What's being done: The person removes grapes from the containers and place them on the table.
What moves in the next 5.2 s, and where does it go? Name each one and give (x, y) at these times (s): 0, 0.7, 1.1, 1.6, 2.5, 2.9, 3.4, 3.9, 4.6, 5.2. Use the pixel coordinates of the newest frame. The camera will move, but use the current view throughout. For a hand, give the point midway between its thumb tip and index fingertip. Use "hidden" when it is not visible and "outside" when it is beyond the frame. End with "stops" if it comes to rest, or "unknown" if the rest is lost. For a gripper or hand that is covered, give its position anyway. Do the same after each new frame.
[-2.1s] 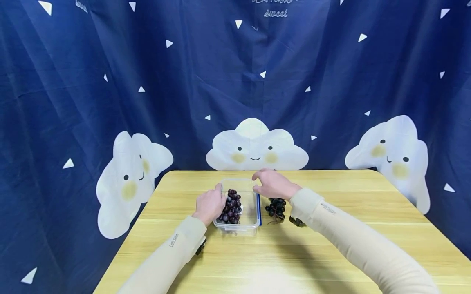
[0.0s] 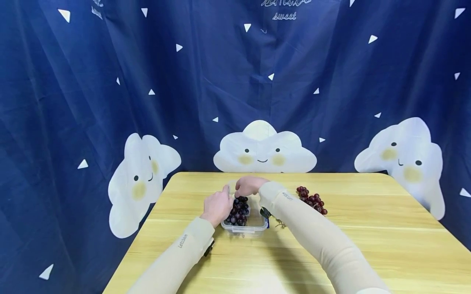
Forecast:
large dark purple grape bunch: (239, 211) (239, 211) (239, 211) (240, 212) (241, 211) (242, 212) (242, 212) (243, 211) (250, 209) (258, 201)
right hand: (234, 194) (230, 197) (230, 197) (234, 200) (238, 200) (243, 200) (243, 196) (241, 194) (245, 190) (253, 182)

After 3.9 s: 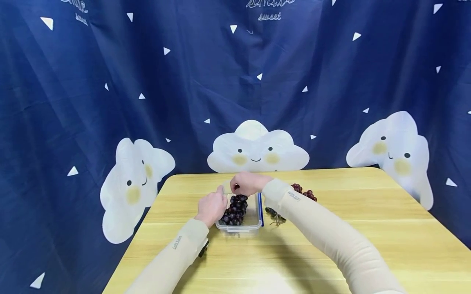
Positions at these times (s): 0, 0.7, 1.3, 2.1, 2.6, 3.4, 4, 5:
large dark purple grape bunch: (236, 211) (242, 208) (249, 200) (258, 187) (275, 183) (309, 181) (327, 182) (347, 199)
right hand: (234, 194) (237, 190) (244, 181) (253, 170) (267, 166) (305, 161) (325, 163) (345, 180)

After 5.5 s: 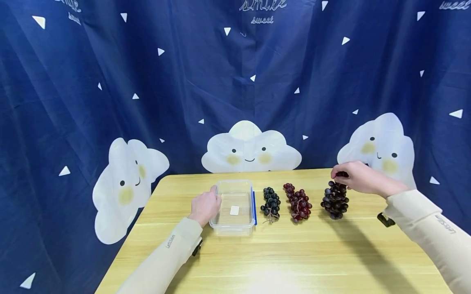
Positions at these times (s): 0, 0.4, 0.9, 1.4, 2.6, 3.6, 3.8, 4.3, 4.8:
large dark purple grape bunch: (336, 199) (330, 196) (327, 194) (326, 194) (323, 193) (322, 191) (322, 191) (323, 193) (325, 197)
right hand: (334, 180) (329, 177) (323, 174) (316, 173) (308, 176) (320, 191) (321, 192) (323, 193) (325, 196)

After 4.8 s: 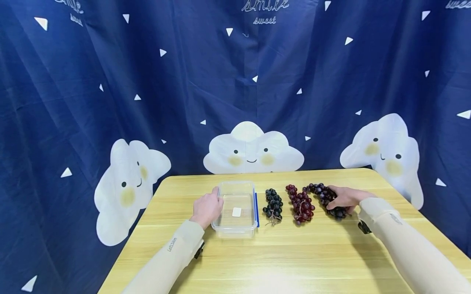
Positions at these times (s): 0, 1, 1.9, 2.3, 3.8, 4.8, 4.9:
right hand: (328, 198) (329, 197) (330, 198) (331, 198) (307, 193) (306, 188) (306, 188)

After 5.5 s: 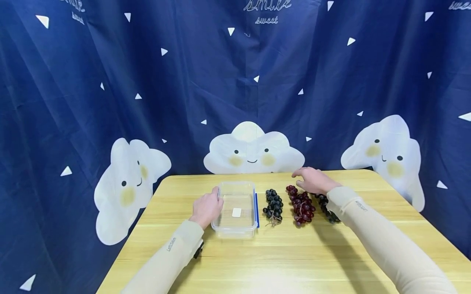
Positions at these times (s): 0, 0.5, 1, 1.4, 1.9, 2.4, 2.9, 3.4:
clear plastic container with blue latch: (235, 211) (235, 211) (235, 211) (236, 210) (232, 206) (225, 200) (222, 196) (220, 194)
left hand: (218, 194) (217, 194) (218, 193) (218, 193) (214, 191) (208, 186) (205, 182) (204, 181)
right hand: (294, 179) (272, 182) (254, 197) (254, 211) (248, 204) (240, 200) (235, 196) (234, 194)

